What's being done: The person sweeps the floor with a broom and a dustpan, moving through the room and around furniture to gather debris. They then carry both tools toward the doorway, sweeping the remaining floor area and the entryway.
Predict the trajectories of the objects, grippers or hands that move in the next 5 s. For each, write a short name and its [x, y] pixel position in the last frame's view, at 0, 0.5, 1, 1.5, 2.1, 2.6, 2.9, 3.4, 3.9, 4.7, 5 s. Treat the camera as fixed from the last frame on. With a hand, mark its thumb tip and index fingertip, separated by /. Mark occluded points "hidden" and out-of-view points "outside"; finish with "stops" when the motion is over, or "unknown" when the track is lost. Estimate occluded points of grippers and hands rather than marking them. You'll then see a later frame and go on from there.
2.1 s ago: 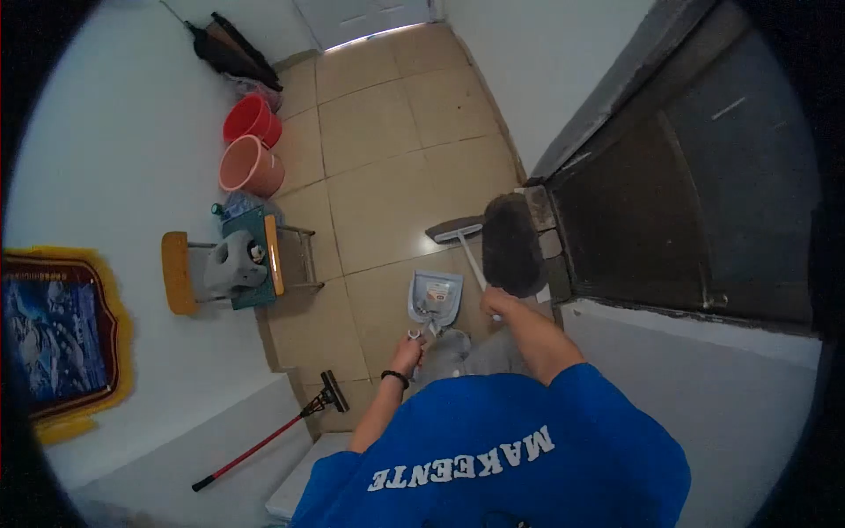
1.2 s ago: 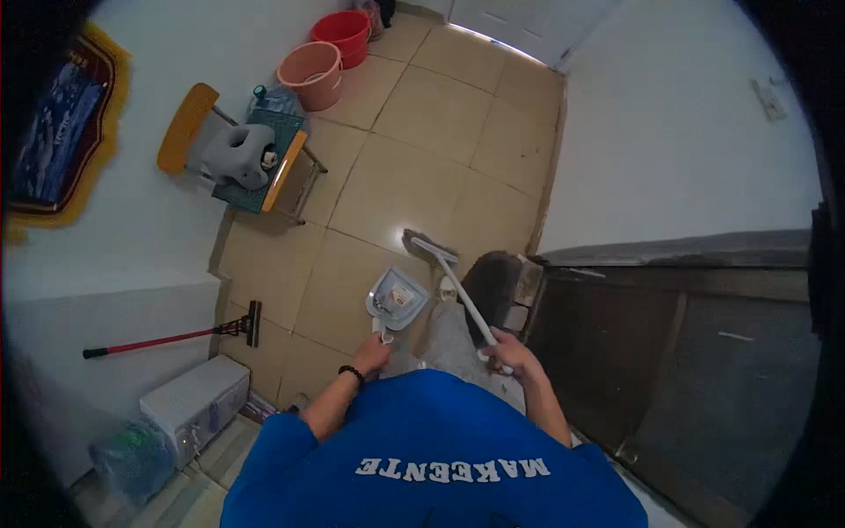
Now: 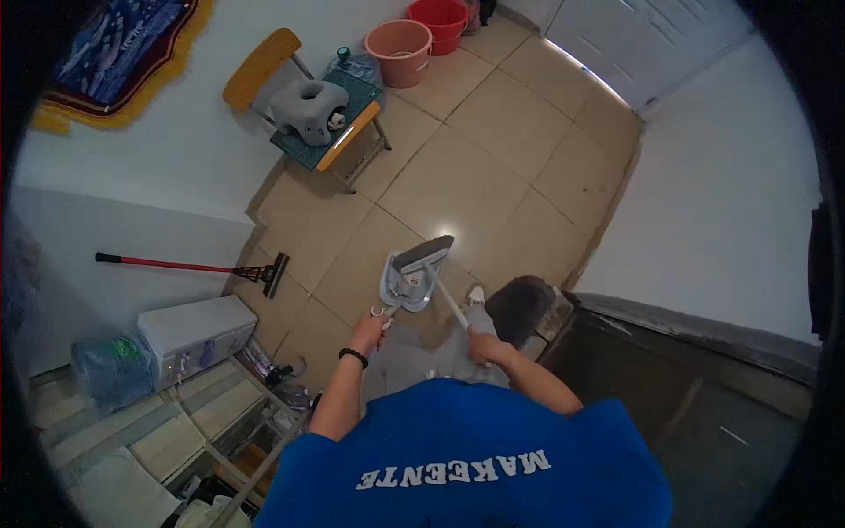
gray broom with white handle: [437, 280] [451, 262] [429, 199] [436, 274] [433, 227] [414, 254] [428, 288] [419, 254] [335, 296] [293, 389] [315, 434]
light gray long-handled dustpan: [405, 286] [408, 283] [401, 270] [401, 270] [396, 281] [377, 287] [384, 288] [367, 314] [314, 394] [312, 434] [300, 453]
left hand: [386, 318]/[387, 324] [395, 317]/[393, 323] [392, 308]/[392, 315] [394, 311]/[392, 317] [394, 311]/[395, 322] [390, 320]/[394, 325] [393, 315]/[397, 320] [392, 378]/[385, 374] [342, 444]/[343, 443] [340, 468]/[343, 466] [321, 471]/[327, 468]
right hand: [477, 349]/[476, 329] [508, 348]/[504, 324] [450, 256]/[454, 250] [480, 335]/[474, 319] [463, 301]/[465, 288] [459, 303]/[458, 291] [496, 329]/[491, 315] [499, 280]/[490, 265] [395, 328]/[396, 307] [347, 400]/[346, 397] [353, 430]/[358, 431]

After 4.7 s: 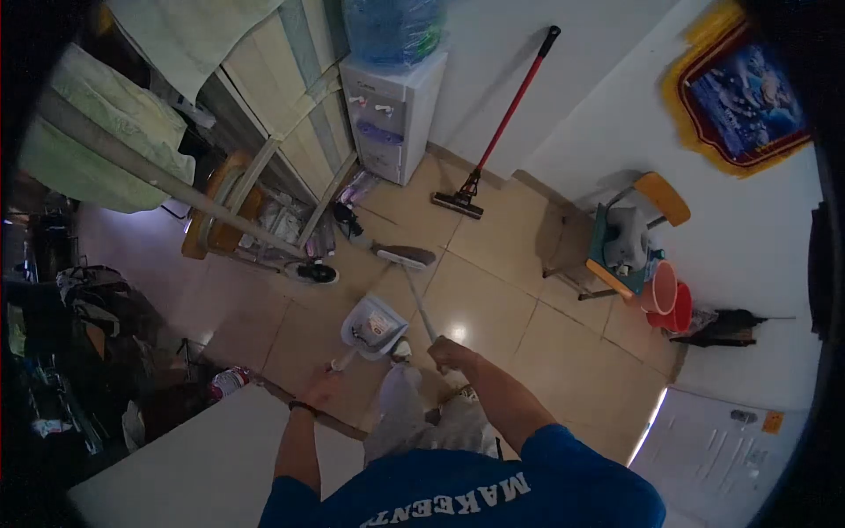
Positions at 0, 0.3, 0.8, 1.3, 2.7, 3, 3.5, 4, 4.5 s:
gray broom with white handle: [413, 288] [392, 344] [438, 310] [420, 310] [416, 372] [482, 349] [609, 358] [607, 329] [556, 321]
light gray long-handled dustpan: [372, 329] [365, 333] [377, 326] [365, 329] [381, 337] [410, 333] [530, 301] [558, 299] [562, 291]
left hand: [341, 378]/[337, 375] [355, 373]/[353, 373] [362, 360]/[357, 365] [354, 380]/[348, 380] [353, 376]/[353, 377] [367, 379]/[365, 383] [483, 317]/[472, 318] [522, 285]/[510, 282] [538, 286]/[530, 288]
right hand: [430, 363]/[431, 358] [432, 398]/[436, 404] [481, 388]/[478, 383] [446, 381]/[450, 371] [464, 420]/[459, 412] [528, 438]/[519, 426] [592, 389]/[590, 388] [583, 354]/[583, 355] [528, 368]/[531, 365]

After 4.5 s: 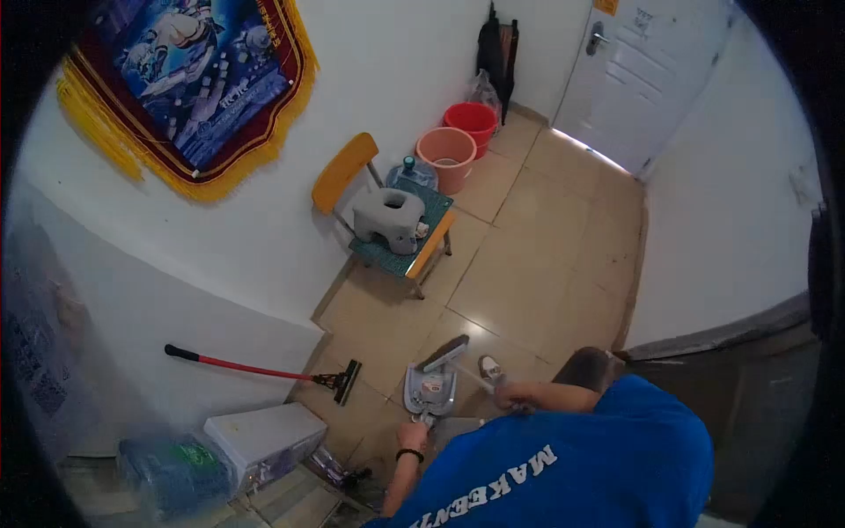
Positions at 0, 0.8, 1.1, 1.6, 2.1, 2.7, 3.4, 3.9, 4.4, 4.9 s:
gray broom with white handle: [462, 370] [513, 313] [553, 267] [539, 307] [584, 271] [529, 232] [585, 226] [632, 238] [638, 253] [652, 247]
light gray long-handled dustpan: [429, 392] [465, 373] [514, 329] [552, 302] [548, 281] [514, 232] [558, 219] [615, 228] [623, 241] [630, 213]
left hand: [421, 424]/[422, 433] [455, 398]/[454, 404] [501, 354]/[498, 360] [530, 313]/[529, 318] [520, 307]/[518, 312] [505, 249]/[505, 253] [534, 225]/[533, 227] [590, 218]/[589, 221] [602, 218]/[600, 220] [610, 193]/[607, 195]
right hand: [502, 408]/[500, 404] [535, 376]/[531, 374] [555, 321]/[556, 320] [543, 357]/[544, 358] [608, 321]/[607, 326] [525, 273]/[524, 277] [602, 275]/[597, 277] [608, 254]/[608, 258] [636, 289]/[631, 288] [631, 254]/[629, 258]

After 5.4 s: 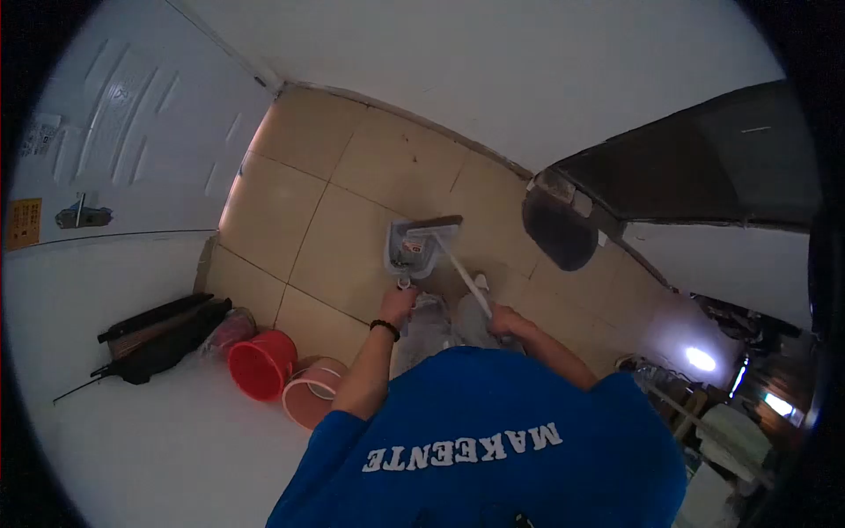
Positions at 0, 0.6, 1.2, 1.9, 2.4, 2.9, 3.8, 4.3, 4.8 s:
gray broom with white handle: [452, 259] [446, 187] [427, 126] [430, 157] [435, 222] [454, 156] [461, 142] [475, 151] [467, 182]
light gray long-handled dustpan: [411, 252] [409, 236] [423, 178] [422, 192] [406, 220] [403, 230] [416, 209] stops
left hand: [414, 291]/[414, 291] [413, 286]/[411, 286] [417, 226]/[417, 231] [412, 237]/[411, 242] [413, 266]/[411, 269] [394, 280]/[392, 281] [406, 253]/[404, 256] stops
right hand: [489, 322]/[489, 313] [510, 266]/[506, 251] [465, 169]/[467, 168] [482, 218]/[485, 213] [524, 253]/[514, 249] [506, 199]/[501, 196] [510, 195]/[503, 184] [525, 216]/[526, 212] [528, 237]/[520, 230]

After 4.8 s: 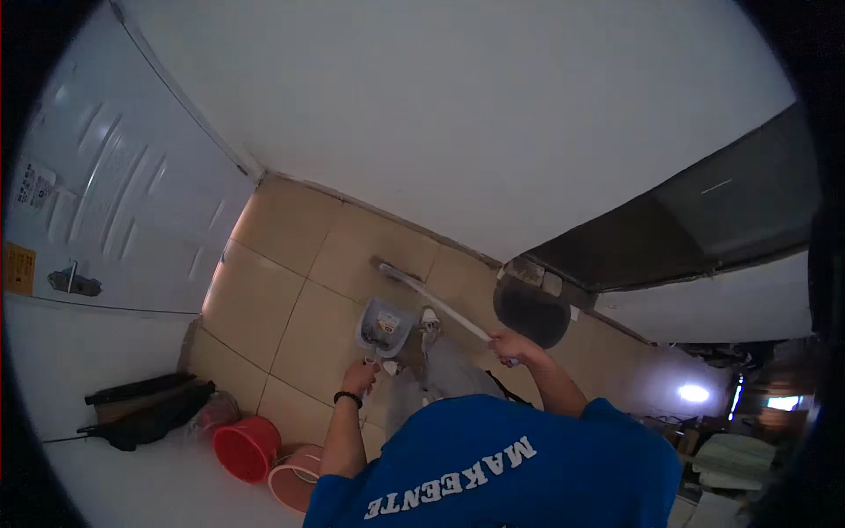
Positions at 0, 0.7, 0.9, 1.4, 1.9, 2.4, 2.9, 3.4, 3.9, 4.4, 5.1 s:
gray broom with white handle: [432, 298] [398, 338] [383, 299] [377, 348] [382, 326] [404, 343] [342, 356] [310, 273] [354, 343] [330, 408] [228, 370]
light gray long-handled dustpan: [383, 329] [369, 340] [357, 346] [340, 376] [348, 369] [360, 366] [334, 395] [331, 410] [354, 412] [362, 421] [332, 456]
left hand: [379, 368]/[376, 370] [367, 382]/[365, 384] [354, 408]/[354, 411] [338, 419]/[341, 421] [349, 417]/[350, 420] [361, 399]/[361, 402] [361, 437]/[362, 438] [368, 452]/[371, 452] [376, 450]/[380, 450] [412, 444]/[416, 443] [387, 466]/[390, 462]
right hand: [490, 345]/[483, 338] [482, 375]/[477, 373] [454, 346]/[451, 339] [419, 372]/[419, 371] [472, 360]/[467, 356] [441, 362]/[443, 363] [430, 346]/[429, 346] [368, 284]/[362, 275] [414, 338]/[410, 338] [370, 338]/[369, 341] [246, 356]/[247, 352]

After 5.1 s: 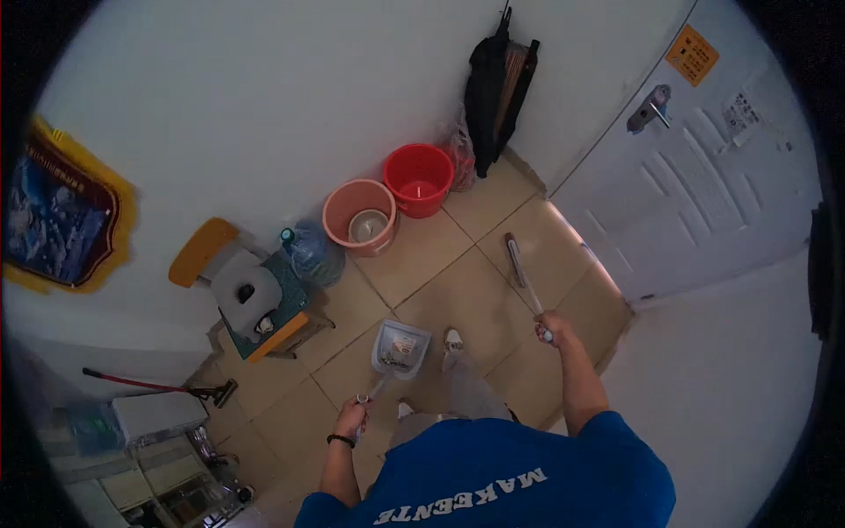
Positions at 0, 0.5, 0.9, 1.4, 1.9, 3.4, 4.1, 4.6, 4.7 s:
gray broom with white handle: [528, 286] [476, 218] [437, 286] [370, 262] [335, 241] [535, 315] [436, 401] [531, 323] [525, 327]
light gray long-handled dustpan: [400, 350] [412, 271] [400, 279] [353, 305] [332, 293] [534, 338] [517, 363] [552, 340] [566, 340]
left hand: [371, 404]/[372, 405] [385, 308]/[384, 316] [380, 316]/[379, 322] [356, 335]/[358, 340] [367, 340]/[372, 339] [565, 329]/[565, 326] [571, 336]/[569, 334] [582, 314]/[581, 311] [591, 307]/[589, 305]
right hand: [533, 318]/[536, 322] [483, 279]/[483, 276] [497, 321]/[489, 313] [451, 289]/[444, 275] [399, 217]/[391, 215] [515, 265]/[516, 264] [465, 348]/[457, 353] [499, 256]/[496, 271] [494, 260]/[491, 276]

